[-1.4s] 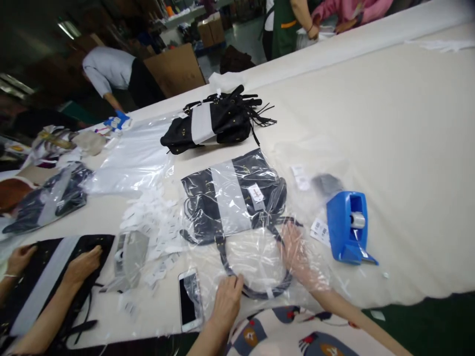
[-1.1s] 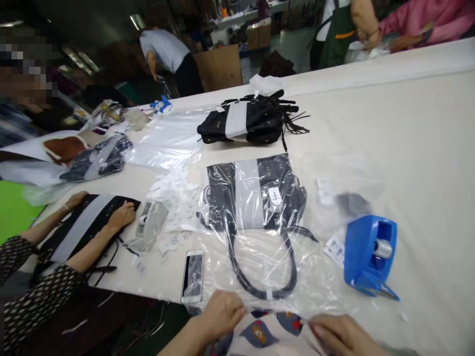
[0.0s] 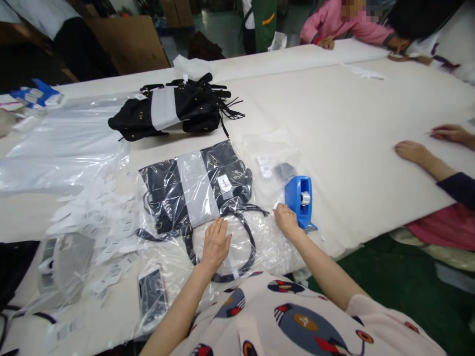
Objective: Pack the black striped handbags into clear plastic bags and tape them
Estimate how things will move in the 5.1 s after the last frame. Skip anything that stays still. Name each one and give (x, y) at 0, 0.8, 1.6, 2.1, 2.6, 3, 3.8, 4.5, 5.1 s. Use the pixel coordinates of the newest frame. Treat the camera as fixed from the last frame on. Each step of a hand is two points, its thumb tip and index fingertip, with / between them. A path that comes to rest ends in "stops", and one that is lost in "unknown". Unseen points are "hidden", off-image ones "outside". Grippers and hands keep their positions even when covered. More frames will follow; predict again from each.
white sheet of barcode labels: (278, 203) (278, 203) (278, 203) (278, 209) (281, 206) (277, 202) (243, 224) (240, 243) (243, 241)
left hand: (228, 234)/(227, 221) (258, 229)/(259, 229) (263, 232)/(265, 233) (271, 227)/(273, 222) (287, 230)/(284, 223) (254, 210)/(251, 218) (244, 219)/(244, 219) (237, 235)/(238, 234) (241, 233)/(242, 237)
right hand: (275, 210)/(277, 210) (278, 204)/(273, 204) (283, 207)/(281, 208) (284, 207)/(284, 209) (278, 196)/(278, 196) (284, 190)/(287, 192) (295, 338)/(273, 339) (232, 236)/(226, 229) (237, 228)/(237, 235)

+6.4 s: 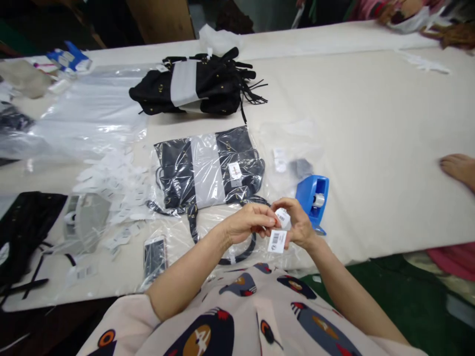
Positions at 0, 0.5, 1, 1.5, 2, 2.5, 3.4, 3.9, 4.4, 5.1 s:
white sheet of barcode labels: (282, 219) (281, 212) (292, 209) (288, 209) stops
small white barcode sticker: (277, 241) (244, 223) (222, 212) (187, 167) (167, 140) (177, 152) (181, 155) stops
left hand: (279, 223)/(280, 226) (235, 223)/(238, 228) (218, 215)/(217, 218) (186, 170)/(186, 174) (167, 143)/(165, 146) (176, 155)/(175, 157) (178, 158)/(181, 160) (178, 162)/(183, 156) (182, 224)/(182, 210) (180, 289)/(186, 283)
right hand: (280, 248)/(276, 205) (248, 226)/(260, 203) (232, 214)/(233, 202) (214, 183)/(213, 170) (192, 161)/(191, 158) (188, 159)/(188, 150) (188, 161)/(183, 155) (189, 158)/(185, 154) (244, 208)/(239, 200) (253, 272)/(249, 260)

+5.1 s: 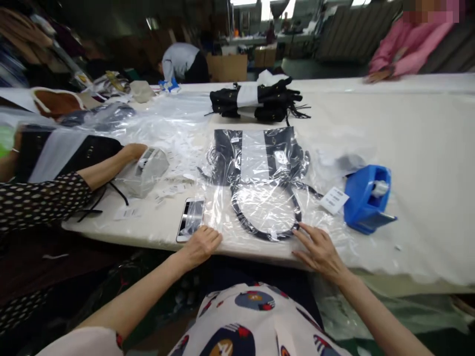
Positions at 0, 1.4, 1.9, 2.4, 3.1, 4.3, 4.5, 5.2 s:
smartphone with orange-gold case: (191, 221) (191, 221) (191, 221) (191, 221) (188, 221) (190, 218) (169, 221) (156, 208)
white sheet of barcode labels: (333, 201) (333, 201) (337, 191) (328, 192) (336, 194) stops
right hand: (295, 249)/(293, 231) (349, 181)/(345, 174) (322, 192)/(322, 192) (333, 193)/(329, 185) (219, 219)/(204, 213) (223, 244)/(211, 242) (222, 244)/(211, 242) (219, 244)/(207, 243)

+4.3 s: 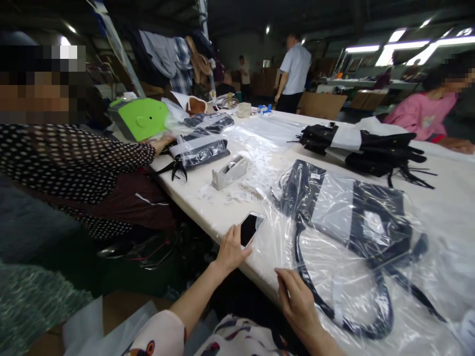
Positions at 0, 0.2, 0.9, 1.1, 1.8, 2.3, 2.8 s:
smartphone with orange-gold case: (249, 229) (233, 222) (226, 204) stops
left hand: (248, 243)/(243, 226) (227, 221)/(231, 222) (216, 196)/(214, 199) (234, 217)/(230, 218) (243, 241)/(239, 237) (243, 236)/(236, 237) (240, 234)/(231, 238)
right hand: (283, 282)/(273, 271) (282, 281)/(274, 272) (280, 280)/(269, 270) (279, 277)/(268, 267) outside outside outside

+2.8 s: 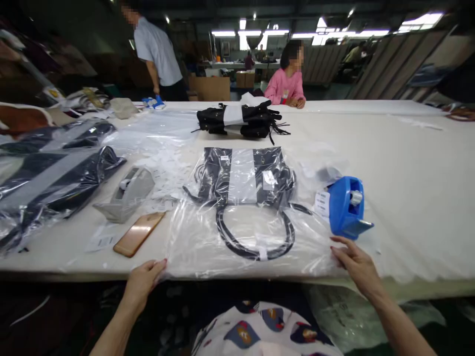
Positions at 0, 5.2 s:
left hand: (166, 258)/(158, 270) (176, 255)/(182, 256)
right hand: (337, 247)/(337, 240) (347, 262)/(342, 262)

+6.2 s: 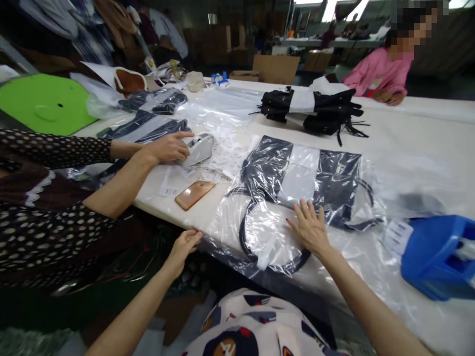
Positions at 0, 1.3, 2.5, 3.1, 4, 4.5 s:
left hand: (202, 232)/(199, 233) (222, 229)/(222, 236) (243, 192)/(244, 193) (279, 224)/(281, 211) (286, 229)/(287, 216) (286, 229)/(288, 217)
right hand: (288, 221)/(291, 207) (241, 244)/(237, 232) (289, 210)/(285, 205) (290, 210)/(288, 207) (425, 334)/(438, 342) (398, 291)/(385, 280)

